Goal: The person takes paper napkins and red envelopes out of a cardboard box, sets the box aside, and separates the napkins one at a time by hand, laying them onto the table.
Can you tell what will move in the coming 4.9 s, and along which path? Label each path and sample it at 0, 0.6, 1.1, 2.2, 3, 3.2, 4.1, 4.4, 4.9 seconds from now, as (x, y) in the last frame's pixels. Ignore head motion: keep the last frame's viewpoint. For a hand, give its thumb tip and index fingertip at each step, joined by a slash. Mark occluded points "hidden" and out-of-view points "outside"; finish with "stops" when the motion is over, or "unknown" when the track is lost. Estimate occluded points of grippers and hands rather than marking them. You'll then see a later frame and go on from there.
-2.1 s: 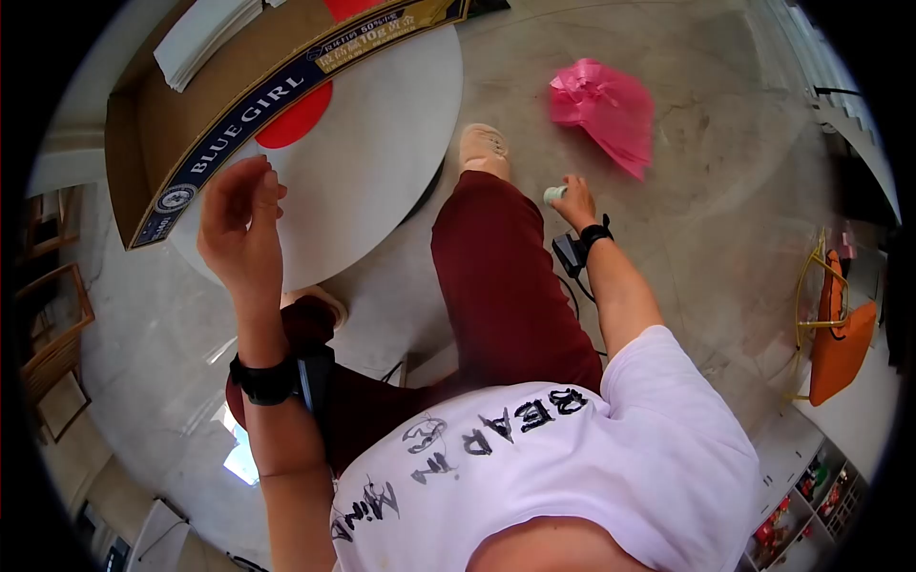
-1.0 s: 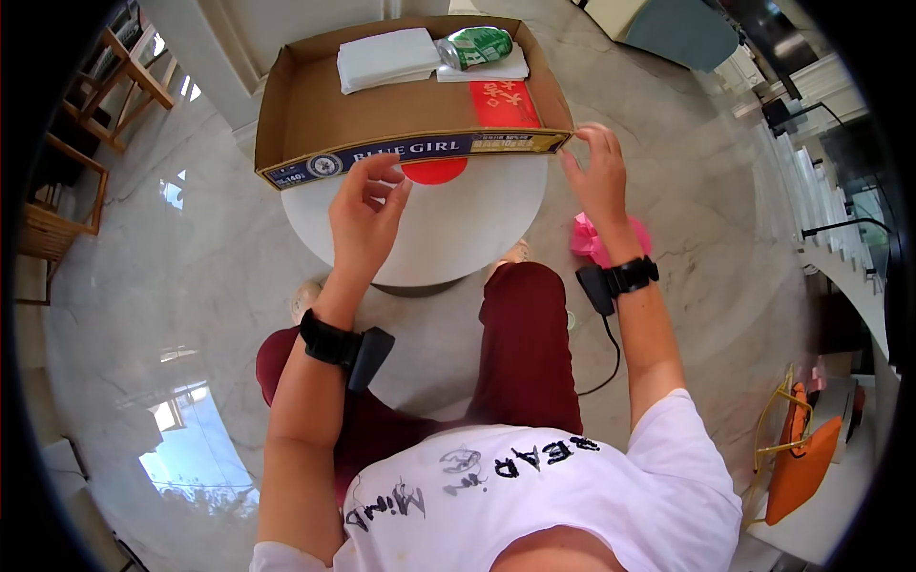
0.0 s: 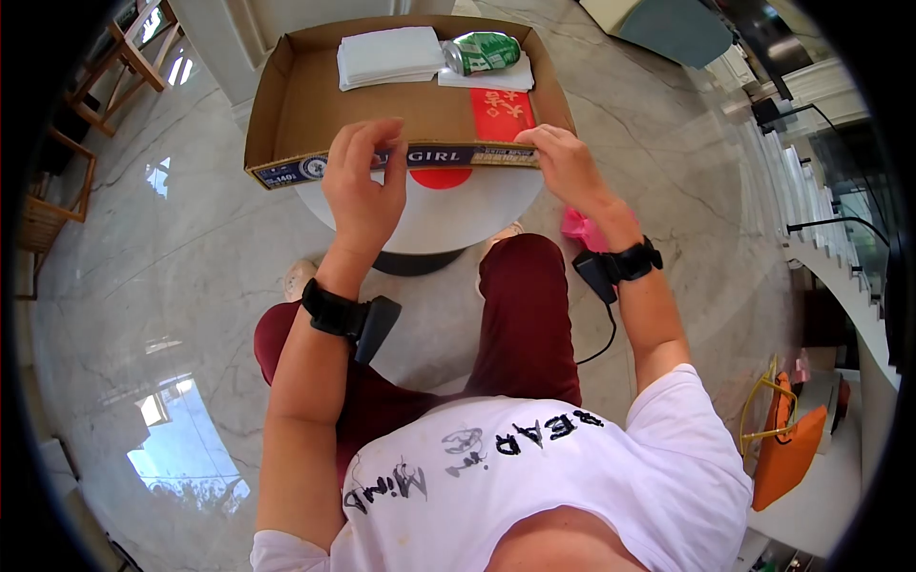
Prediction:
Blue Girl cardboard box: (405, 103) (408, 138) (408, 138) (408, 138) (408, 138) (408, 138) (404, 128) (395, 129) (390, 124)
green drink can: (482, 53) (482, 53) hidden (566, 277) (558, 269) (563, 268) hidden hidden hidden
stack of white napkins: (490, 77) (490, 77) (490, 77) (490, 77) (490, 77) (490, 77) (490, 77) (436, 100) (416, 89)
left hand: (397, 144)/(397, 125) (415, 157)/(422, 138) (423, 151)/(429, 136) (422, 159)/(425, 147) (423, 161)/(428, 152) (423, 155)/(431, 145) (438, 194)/(437, 165) (424, 187)/(436, 163) (427, 182)/(436, 165)
right hand: (540, 148)/(523, 139) (507, 97)/(497, 48) (568, 83)/(587, 47) (564, 293)/(575, 280) (562, 288)/(567, 274) (579, 246)/(587, 230) (502, 87)/(502, 57) (498, 98)/(497, 63) (511, 78)/(512, 52)

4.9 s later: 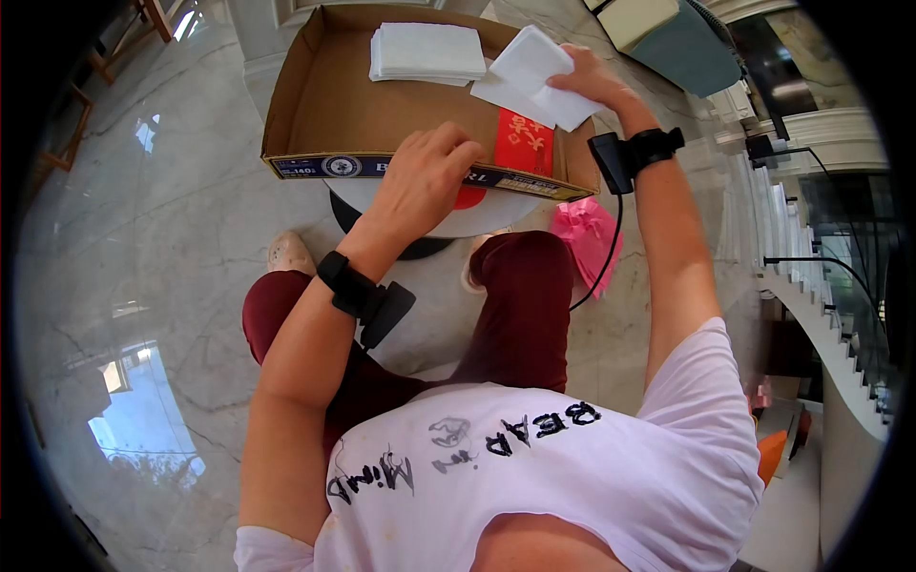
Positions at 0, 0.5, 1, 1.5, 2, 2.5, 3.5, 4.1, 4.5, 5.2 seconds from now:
Blue Girl cardboard box: (425, 103) (418, 102) (415, 99) (413, 101) (413, 101) (413, 101) (413, 101) (413, 101) (413, 101) (449, 55)
stack of white napkins: (544, 77) (520, 92) (515, 92) (547, 68) (388, 88) (287, 90) (312, 80) (336, 88) (267, 80) (249, 86)
stack of white napkins: (426, 51) (426, 51) (426, 51) (426, 51) (426, 51) (426, 51) (451, 13) (376, 59) hidden hidden
left hand: (461, 169)/(477, 154) (462, 169)/(474, 159) (467, 165)/(480, 156) (476, 148)/(479, 109) (378, 84)/(377, 67) (274, 88)/(278, 77) (301, 84)/(298, 66) (334, 95)/(379, 64) (250, 97)/(270, 65) (227, 106)/(253, 65)
right hand: (548, 81)/(551, 56) (527, 102)/(517, 73) (527, 101)/(527, 64) (553, 77)/(559, 54) (433, 51)/(430, 33) (448, 83)/(438, 36) (485, 28)/outside (396, 115)/(385, 94) (485, 194)/(479, 147) (497, 98)/(493, 83)

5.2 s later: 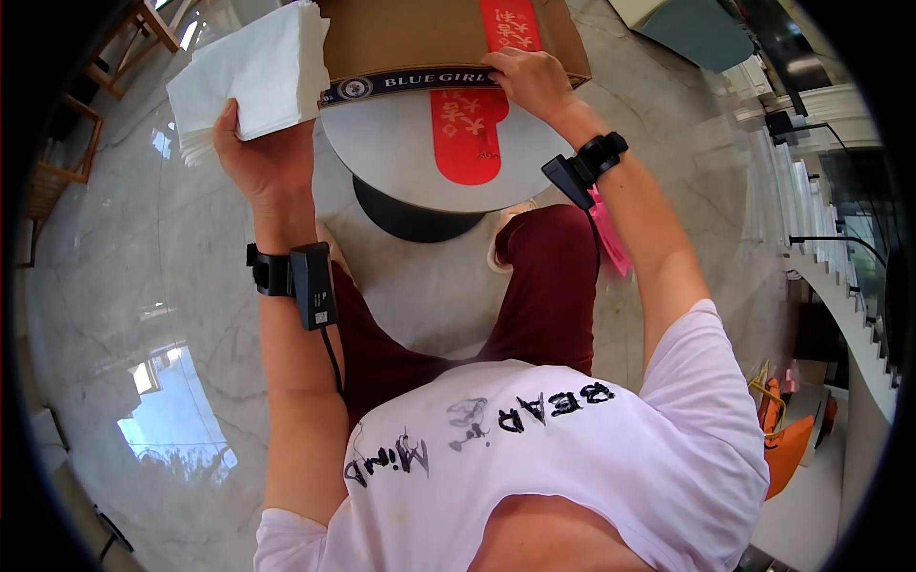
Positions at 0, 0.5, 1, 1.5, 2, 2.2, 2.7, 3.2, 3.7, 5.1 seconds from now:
Blue Girl cardboard box: (437, 36) (432, 27) (432, 27) (432, 27) (432, 27) (432, 27) (432, 27) (432, 27) (432, 27) outside
stack of white napkins: (249, 83) (280, 77) (338, 77) (338, 77) (334, 80) (335, 81) (333, 78) (310, 77) (433, 130) (293, 98)
red envelope with gold characters: (510, 24) (510, 24) (510, 24) (492, 23) (493, 20) (491, 17) (517, 14) (489, 123) (555, 127) (555, 127)
left hand: (230, 102)/(252, 65) (254, 93)/(277, 64) (315, 80)/(331, 62) (320, 80)/(334, 66) (317, 85)/(331, 70) (316, 86)/(331, 71) (311, 83)/(331, 67) (283, 89)/(307, 62) (417, 122)/(425, 110) (271, 107)/(279, 90)
right hand: (494, 73)/(488, 60) (491, 121)/(491, 110) (497, 53)/(521, 30) (489, 61)/(503, 50) (484, 57)/(494, 50) (491, 46)/(495, 42) (557, 31)/(559, 9) (551, 141)/(536, 128) (503, 98)/(495, 74) (525, 45)/(516, 36)

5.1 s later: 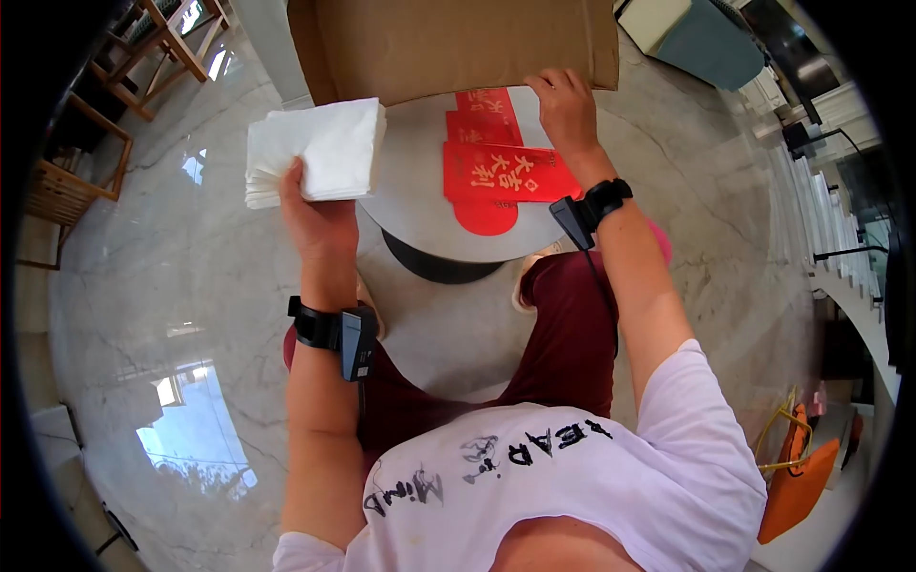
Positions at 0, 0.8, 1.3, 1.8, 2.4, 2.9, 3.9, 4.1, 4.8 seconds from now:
Blue Girl cardboard box: (451, 43) (437, 41) (382, 89) stops
stack of white napkins: (316, 152) (365, 147) (437, 173) (458, 163) (436, 168) (444, 172) stops
single white napkin: hidden hidden hidden hidden (506, 152) (540, 140) stops
left hand: (295, 161)/(303, 142) (342, 147)/(349, 134) (433, 158)/(426, 141) (437, 140)/(446, 136) (418, 142)/(420, 139) (431, 148)/(430, 143) (424, 147)/(425, 143) (422, 147)/(425, 142) (430, 151)/(429, 145)
right hand: (541, 90)/(531, 82) (501, 101)/(493, 80) (463, 166)/(473, 141) (496, 146)/(499, 143) (502, 149)/(509, 133) (479, 157)/(487, 149) (474, 159)/(481, 149) (473, 157)/(481, 152) (469, 152)/(477, 142)

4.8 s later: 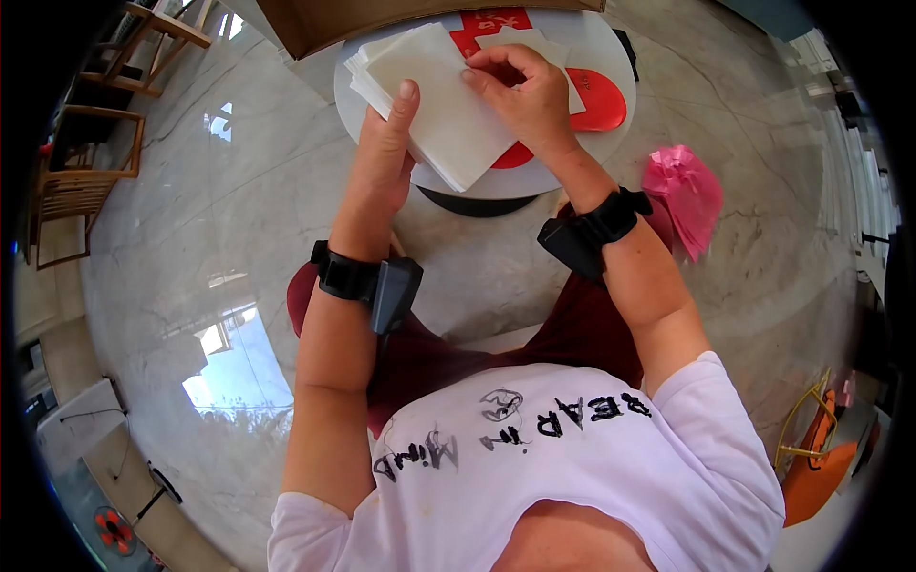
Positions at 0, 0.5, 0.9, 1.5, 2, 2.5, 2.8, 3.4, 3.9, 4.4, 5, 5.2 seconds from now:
stack of white napkins: (434, 104) (437, 101) (420, 107) (369, 96) (423, 100) (431, 100) (428, 102) (423, 100) (424, 103) (398, 98) (415, 100) (405, 98)
single white napkin: hidden (446, 95) (492, 59) (584, 50) (529, 26) (529, 26) hidden hidden hidden hidden hidden hidden
single white napkin: hidden hidden hidden hidden hidden (446, 95) (480, 61) (522, 37) (522, 37) hidden hidden hidden
single white napkin: hidden hidden hidden hidden hidden hidden hidden hidden (443, 83) (525, 78) (525, 78) hidden
single white napkin: hidden hidden hidden hidden hidden hidden hidden hidden hidden hidden (430, 75) (496, 43)
left hand: (404, 78)/(420, 71) (388, 77)/(415, 70) (392, 77)/(408, 71) (343, 84)/(347, 74) (401, 82)/(405, 70) (408, 76)/(415, 69) (397, 75)/(414, 69) (400, 75)/(411, 70) (398, 73)/(411, 68) (369, 82)/(376, 75) (375, 73)/(401, 68) (367, 78)/(386, 70)
right hand: (467, 74)/(476, 61) (474, 67)/(484, 57) (543, 36)/(551, 29) (606, 33)/(616, 25) (483, 73)/(491, 58) (484, 74)/(492, 73) (531, 45)/(541, 40) (470, 88)/(484, 82) (487, 63)/(501, 64) (562, 43)/(572, 27) (483, 70)/(495, 66) (546, 38)/(557, 37)

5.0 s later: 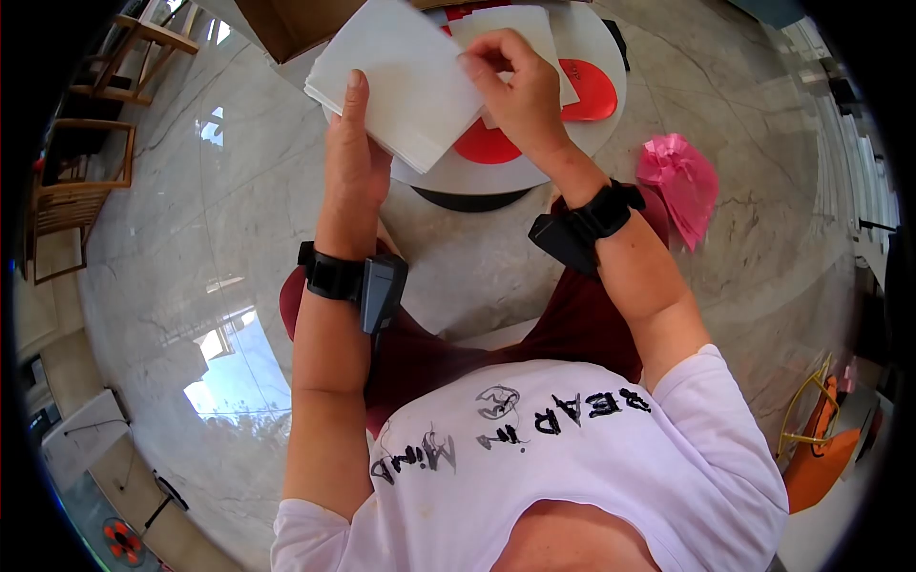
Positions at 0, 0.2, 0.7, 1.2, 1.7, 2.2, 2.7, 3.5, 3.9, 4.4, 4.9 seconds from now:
stack of white napkins: (394, 97) (384, 96) (399, 93) (401, 97) (395, 95) (397, 94) (403, 98) (348, 95) (390, 95) (395, 97) (371, 94)
single white napkin: (405, 71) (474, 35) (510, 30) (510, 30) hidden hidden hidden hidden hidden hidden hidden
single white napkin: hidden hidden hidden (409, 95) (498, 40) (498, 40) hidden hidden hidden hidden hidden
single white napkin: hidden hidden hidden hidden hidden (407, 92) (440, 68) (466, 39) (466, 39) (466, 39) hidden
single white napkin: hidden hidden hidden hidden hidden hidden hidden hidden (399, 95) (411, 86) (494, 67)
left hand: (350, 73)/(378, 66) (342, 79)/(364, 69) (364, 77)/(379, 70) (361, 73)/(386, 67) (346, 76)/(375, 67) (361, 72)/(387, 64) (371, 72)/(387, 67) (317, 91)/(321, 76) (369, 77)/(369, 67) (372, 77)/(377, 69) (332, 81)/(348, 71)
right hand: (460, 64)/(473, 59) (525, 27)/(537, 26) (455, 78)/(464, 66) (455, 79)/(462, 77) (519, 37)/(529, 29) (451, 83)/(459, 76) (489, 48)/(495, 40) (484, 58)/(488, 49) (449, 88)/(454, 80) (456, 74)/(465, 69) (534, 42)/(542, 30)

